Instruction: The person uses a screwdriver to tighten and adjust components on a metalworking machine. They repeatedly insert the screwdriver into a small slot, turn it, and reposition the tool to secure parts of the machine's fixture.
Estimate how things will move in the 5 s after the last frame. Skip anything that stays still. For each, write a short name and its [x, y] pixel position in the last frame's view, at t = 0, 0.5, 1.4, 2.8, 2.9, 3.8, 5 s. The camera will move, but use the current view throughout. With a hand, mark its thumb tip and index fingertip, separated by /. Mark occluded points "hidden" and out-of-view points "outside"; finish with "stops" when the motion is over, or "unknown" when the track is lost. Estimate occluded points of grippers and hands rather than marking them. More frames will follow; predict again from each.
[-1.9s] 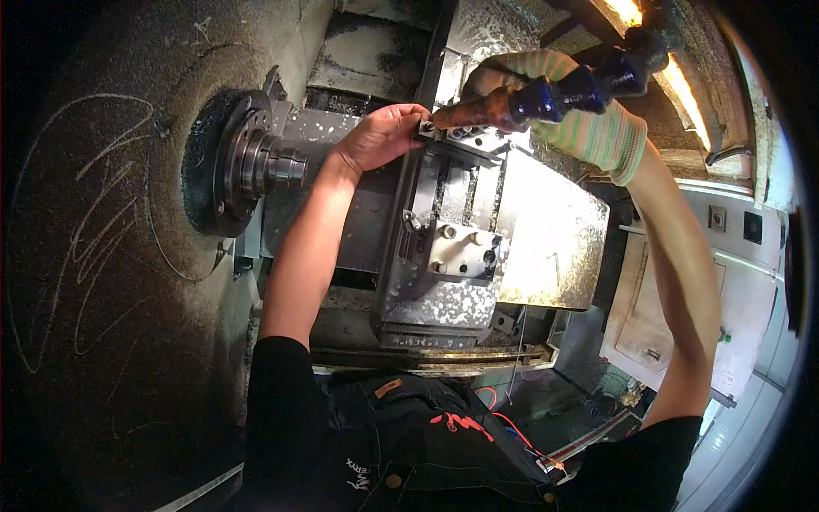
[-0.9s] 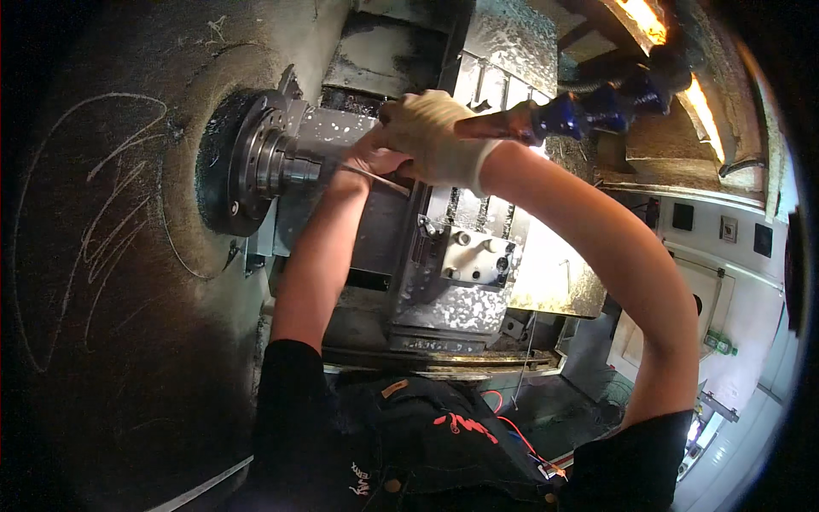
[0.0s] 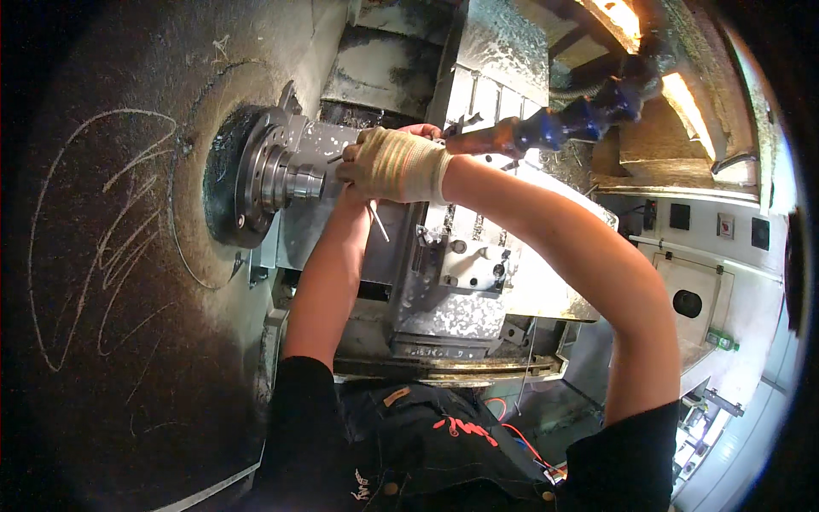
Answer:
L-shaped metal hex key: [372, 209] hidden hidden [477, 86] [473, 86] [485, 93] [496, 112]
right hand: [366, 196]/[358, 184] [443, 176]/[451, 157] [464, 121]/[458, 112] [490, 115]/[490, 120] [494, 114]/[502, 117] [476, 141]/[475, 129] [463, 145]/[462, 123]

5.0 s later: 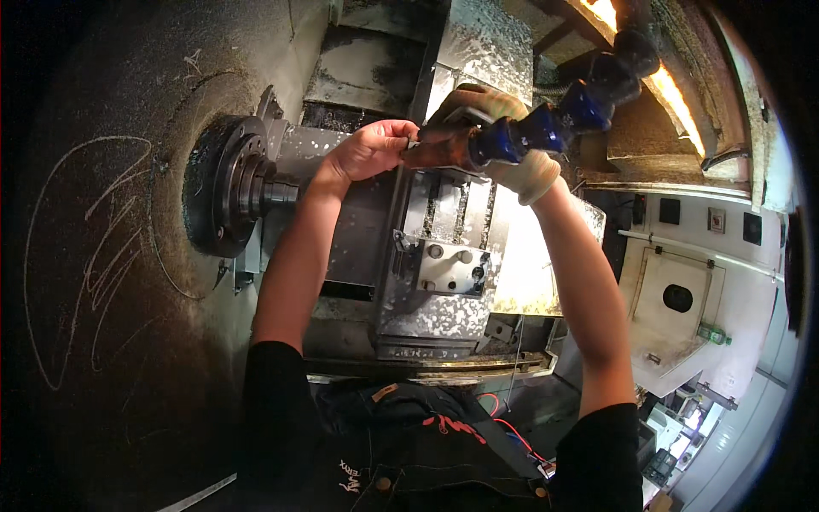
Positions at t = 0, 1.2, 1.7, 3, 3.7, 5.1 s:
L-shaped metal hex key: [476, 113] [469, 125] [467, 119] [464, 116] [457, 118] [459, 126]
right hand: [442, 148]/[441, 125] [453, 159]/[442, 131] [451, 152]/[449, 134] [455, 159]/[452, 134] [452, 157]/[446, 125] [432, 153]/[436, 129]

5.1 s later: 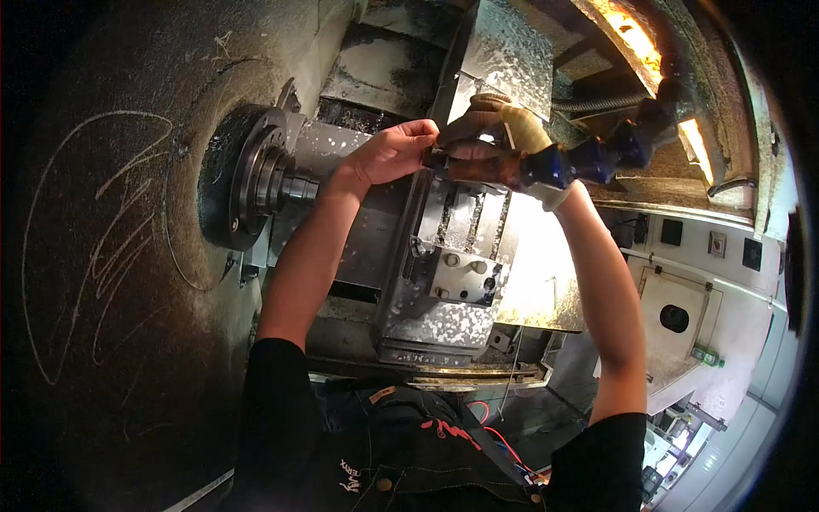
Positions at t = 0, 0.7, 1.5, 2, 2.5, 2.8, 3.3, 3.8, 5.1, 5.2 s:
L-shaped metal hex key: [485, 137] [480, 118] [508, 111] [509, 114] [543, 94] [501, 125] [488, 102] [503, 126] [438, 89] [438, 90]
right hand: [456, 162]/[462, 137] [468, 161]/[455, 118] [482, 157]/[478, 118] [483, 148]/[480, 115] [545, 130]/[548, 134] [536, 170]/[542, 165] [503, 138]/[493, 109] [504, 149]/[497, 119] [470, 128]/[460, 96] [470, 120]/[460, 96]

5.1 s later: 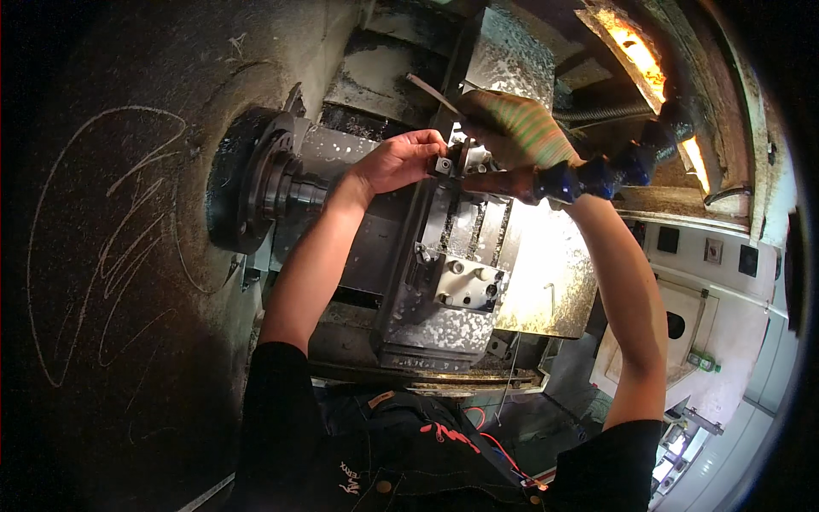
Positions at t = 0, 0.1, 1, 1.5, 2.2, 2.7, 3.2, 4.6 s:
L-shaped metal hex key: [443, 100] [442, 100] [407, 130] [394, 121] [394, 134] [399, 112] [407, 107] [462, 98]
right hand: [473, 138]/[463, 107] [472, 130]/[463, 106] [459, 158]/[445, 138] [448, 153]/[436, 134] [440, 152]/[420, 131] [442, 153]/[434, 134] [435, 151]/[413, 121] [457, 160]/[458, 136]

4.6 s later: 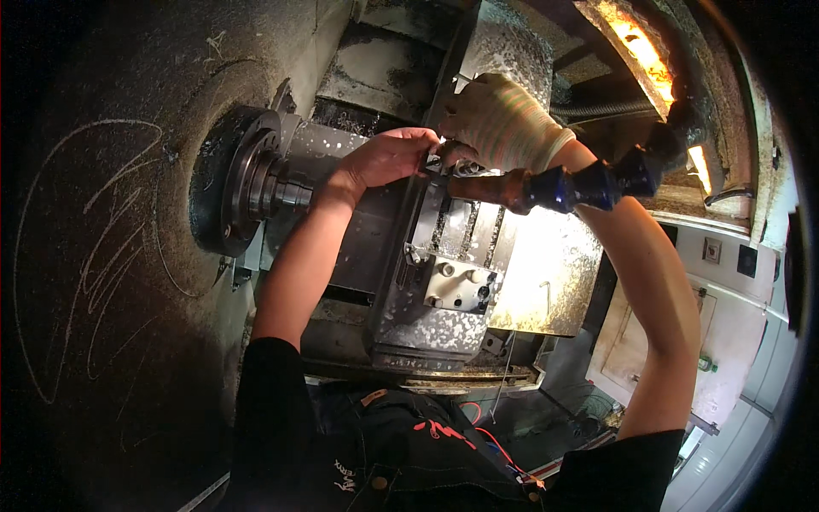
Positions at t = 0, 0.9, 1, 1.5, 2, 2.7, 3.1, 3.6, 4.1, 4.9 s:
left hand: [425, 136]/[437, 143] [426, 138]/[435, 141] [424, 137]/[435, 141] [425, 137]/[438, 140] [422, 137]/[439, 140] [424, 133]/[444, 130] [434, 146]/[443, 137] [427, 156]/[434, 144] [428, 150]/[435, 140] [433, 142]/[437, 151]
right hand: [449, 157]/[451, 132] [456, 156]/[461, 134] [453, 157]/[454, 134] [455, 161]/[456, 137] [457, 158]/[457, 134] [464, 157]/[464, 138] [466, 163]/[465, 139] [461, 165]/[462, 143] stops

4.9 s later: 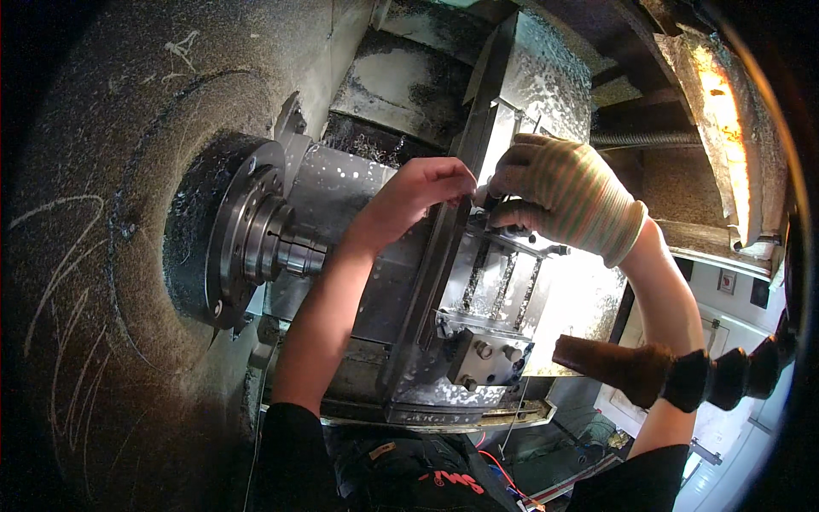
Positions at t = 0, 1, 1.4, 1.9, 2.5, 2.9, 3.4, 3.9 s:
L-shaped metal hex key: [516, 129] [515, 129] [515, 129] [511, 157] stops
right hand: [503, 220]/[505, 193] [506, 222]/[506, 191] [508, 220]/[506, 186] [509, 216]/[511, 166] stops

